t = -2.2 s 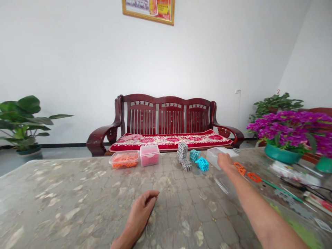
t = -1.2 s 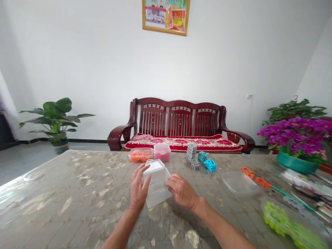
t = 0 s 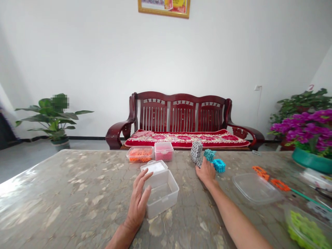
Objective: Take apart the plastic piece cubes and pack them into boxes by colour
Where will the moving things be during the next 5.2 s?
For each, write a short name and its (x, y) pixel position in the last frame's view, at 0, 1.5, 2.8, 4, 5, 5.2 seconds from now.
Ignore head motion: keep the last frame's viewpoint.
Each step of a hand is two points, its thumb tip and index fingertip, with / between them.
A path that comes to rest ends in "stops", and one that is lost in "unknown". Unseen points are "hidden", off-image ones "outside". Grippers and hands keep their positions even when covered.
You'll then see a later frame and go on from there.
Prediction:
clear plastic box with hinged lid: (161, 190) (161, 190) (161, 190) (161, 192) (158, 200) (158, 201)
short stack of grey pieces: (200, 164) (184, 187) stops
tall stack of grey pieces: (197, 151) (197, 151) (196, 151) (199, 168) (201, 176) (201, 177)
left hand: (148, 186)/(152, 174) (149, 185)/(151, 174) (148, 186)/(151, 174) (150, 186)/(153, 175) (143, 197)/(154, 180) (145, 195)/(153, 179)
right hand: (199, 166)/(204, 158) (197, 174)/(203, 164) (194, 160)/(203, 155) (197, 179)/(205, 167) unknown

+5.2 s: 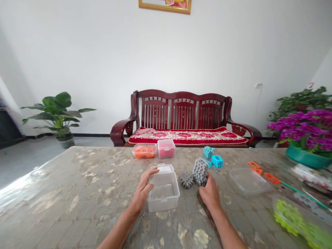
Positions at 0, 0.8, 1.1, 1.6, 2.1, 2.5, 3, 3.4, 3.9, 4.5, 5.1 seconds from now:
tall stack of grey pieces: (201, 172) (194, 165) stops
grey plastic piece: hidden hidden hidden hidden (174, 175) (160, 186) (161, 193) stops
right hand: (204, 187)/(207, 172) (186, 179)/(183, 169) (185, 182)/(185, 171) (184, 182)/(185, 172) (180, 180)/(176, 168) (168, 187)/(157, 178) (187, 178)/(183, 172) (186, 184)/(185, 178) (187, 188)/(182, 179) (190, 185)/(186, 173) (173, 190)/(164, 181)

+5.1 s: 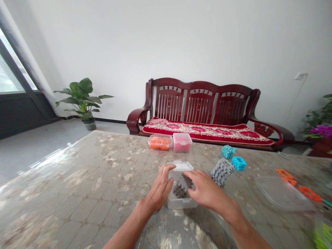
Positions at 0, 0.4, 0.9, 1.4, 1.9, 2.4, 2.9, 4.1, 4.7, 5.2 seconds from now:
grey plastic piece: (186, 182) (178, 191) (178, 191) (178, 191) hidden hidden hidden hidden hidden hidden
grey plastic piece: hidden hidden hidden (206, 168) (182, 189) (182, 190) (182, 190) hidden hidden hidden
grey plastic piece: hidden hidden hidden hidden hidden hidden (204, 173) (185, 189) (185, 189) hidden
grey plastic piece: hidden hidden hidden hidden hidden hidden hidden hidden (205, 175) (181, 183)
right hand: (192, 189)/(181, 178) (197, 175)/(189, 169) (206, 182)/(202, 174) (203, 174)/(203, 160) (191, 185)/(186, 176) (203, 182)/(199, 175) (206, 176)/(202, 164) (204, 184)/(201, 175) (208, 180)/(206, 164) (187, 191)/(177, 169)

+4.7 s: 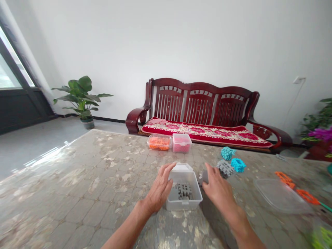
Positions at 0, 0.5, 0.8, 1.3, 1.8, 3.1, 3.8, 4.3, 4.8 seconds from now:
grey plastic piece: (204, 176) (180, 184) hidden hidden hidden hidden hidden hidden hidden
grey plastic piece: hidden hidden hidden (201, 184) (205, 175) hidden hidden hidden hidden
grey plastic piece: hidden hidden hidden hidden hidden (226, 166) (182, 184) hidden hidden
right hand: (207, 181)/(205, 165) (186, 192)/(176, 170) (196, 176)/(189, 166) (205, 187)/(200, 175) (209, 180)/(206, 161) (224, 170)/(227, 156) (187, 192)/(179, 172) (208, 168)/(204, 160) (223, 169)/(227, 160)

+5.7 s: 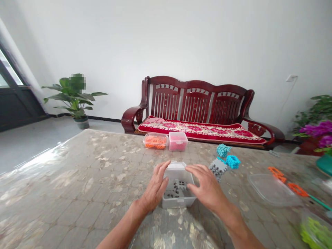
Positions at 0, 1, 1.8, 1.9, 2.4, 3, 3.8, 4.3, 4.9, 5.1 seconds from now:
grey plastic piece: hidden (199, 173) (181, 185) (181, 185) hidden hidden hidden hidden hidden hidden
grey plastic piece: hidden hidden (217, 165) (217, 166) (201, 171) (182, 187) hidden hidden hidden hidden
grey plastic piece: hidden hidden hidden hidden hidden hidden (217, 166) (177, 182) hidden hidden
right hand: (193, 182)/(185, 168) (200, 178)/(196, 162) (214, 166)/(216, 156) (216, 167)/(218, 158) (200, 176)/(195, 160) (201, 170)/(197, 163) (218, 170)/(217, 159) (179, 189)/(174, 173) (215, 168)/(218, 158) (217, 169)/(218, 160)

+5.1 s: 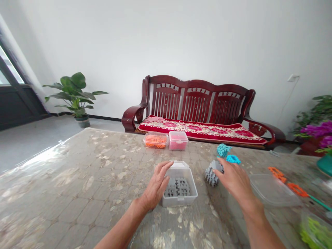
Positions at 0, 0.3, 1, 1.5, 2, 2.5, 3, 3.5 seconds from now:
grey plastic piece: (216, 166) (201, 194) (200, 200) (188, 177) (190, 170) (178, 183) stops
right hand: (218, 168)/(219, 159) (219, 165)/(218, 156) (205, 208)/(195, 187) (192, 185)/(184, 162) (193, 168)/(188, 163) (193, 170)/(185, 163) (180, 184)/(176, 186) (192, 172)/(188, 173)

